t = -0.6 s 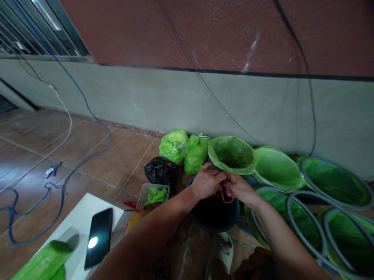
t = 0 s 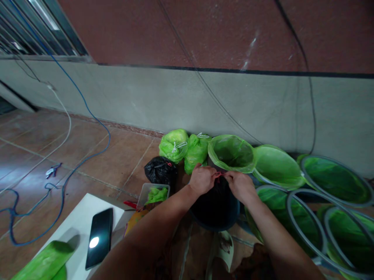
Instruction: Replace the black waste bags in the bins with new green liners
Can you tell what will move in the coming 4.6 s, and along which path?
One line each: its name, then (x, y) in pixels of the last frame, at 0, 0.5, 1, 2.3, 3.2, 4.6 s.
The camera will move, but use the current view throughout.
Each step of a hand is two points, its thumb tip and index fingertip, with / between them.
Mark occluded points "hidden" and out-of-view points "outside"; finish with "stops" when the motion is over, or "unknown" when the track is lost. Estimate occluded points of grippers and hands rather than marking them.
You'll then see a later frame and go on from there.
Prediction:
left hand: (215, 176)/(215, 179) (215, 173)/(211, 178) (225, 182)/(222, 183) (216, 178)/(224, 177) (217, 179)/(221, 182) (208, 187)/(214, 185)
right hand: (226, 176)/(223, 178) (223, 177)/(224, 183) (226, 166)/(222, 173) (221, 178)/(219, 182) (222, 179)/(220, 184) (226, 182)/(223, 184)

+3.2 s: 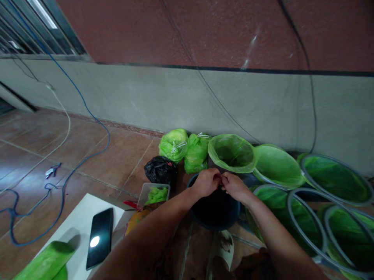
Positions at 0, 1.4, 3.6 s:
black waste bag with red drawstring: (214, 202) (215, 200) (160, 159)
left hand: (217, 179)/(221, 181) (209, 187)/(214, 185) (163, 172)/(154, 162)
right hand: (222, 178)/(221, 183) (226, 181)/(223, 183) (164, 168)/(169, 156)

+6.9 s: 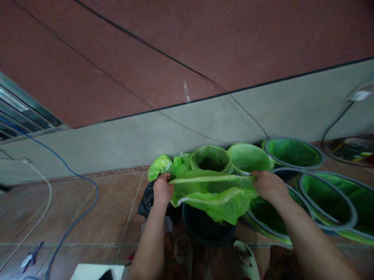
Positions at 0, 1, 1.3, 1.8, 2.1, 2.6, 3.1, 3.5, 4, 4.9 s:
green bin liner: (215, 194) (211, 221) (212, 221) (207, 217) (208, 222) (211, 209) (210, 214) (214, 226) (212, 234) (209, 236)
left hand: (172, 184)/(171, 175) (202, 195)/(199, 189) (187, 185)/(192, 183) (182, 183)/(186, 181) (194, 189)/(196, 190) (176, 187)/(178, 187) (185, 191)/(190, 187) (180, 192)/(183, 183) (189, 196)/(192, 190) (191, 190)/(197, 189)
right hand: (256, 181)/(249, 178) (209, 182)/(210, 184) (210, 186)/(210, 188) (218, 195)/(216, 183) (205, 184)/(203, 186) (231, 185)/(232, 192) (215, 182)/(210, 180) (226, 189)/(227, 188) (210, 185)/(208, 187) (207, 195)/(203, 181)

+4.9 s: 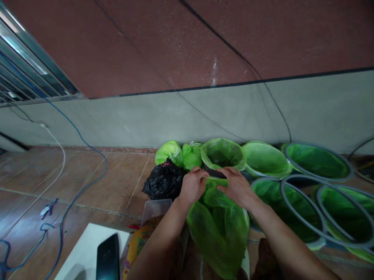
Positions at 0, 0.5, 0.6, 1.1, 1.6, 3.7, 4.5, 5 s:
green bin liner: (219, 224) (221, 223) (220, 222) (222, 216) (219, 208) (214, 203) stops
left hand: (204, 178)/(210, 178) (195, 178)/(200, 177) (196, 178)/(200, 177) (195, 178)/(197, 181) (193, 176)/(195, 175) (193, 175)/(190, 169) (218, 224)/(216, 223) (238, 224)/(234, 214)
right hand: (219, 186)/(217, 172) (238, 177)/(235, 181) (237, 182)/(235, 180) (232, 171)/(229, 174) (232, 184)/(232, 167) (232, 186)/(230, 186) (240, 190)/(237, 190) (238, 192)/(236, 192)

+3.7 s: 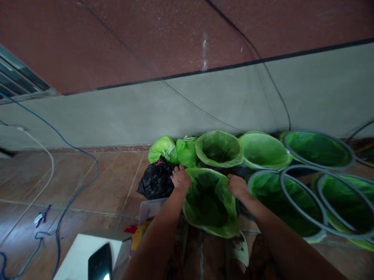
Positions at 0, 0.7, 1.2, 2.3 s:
left hand: (187, 173)/(183, 168) (215, 222)/(213, 221) (235, 221)/(231, 210) (202, 178)/(204, 179)
right hand: (229, 182)/(226, 182) (236, 186)/(234, 186) (235, 188)/(233, 188) (220, 184)/(219, 188)

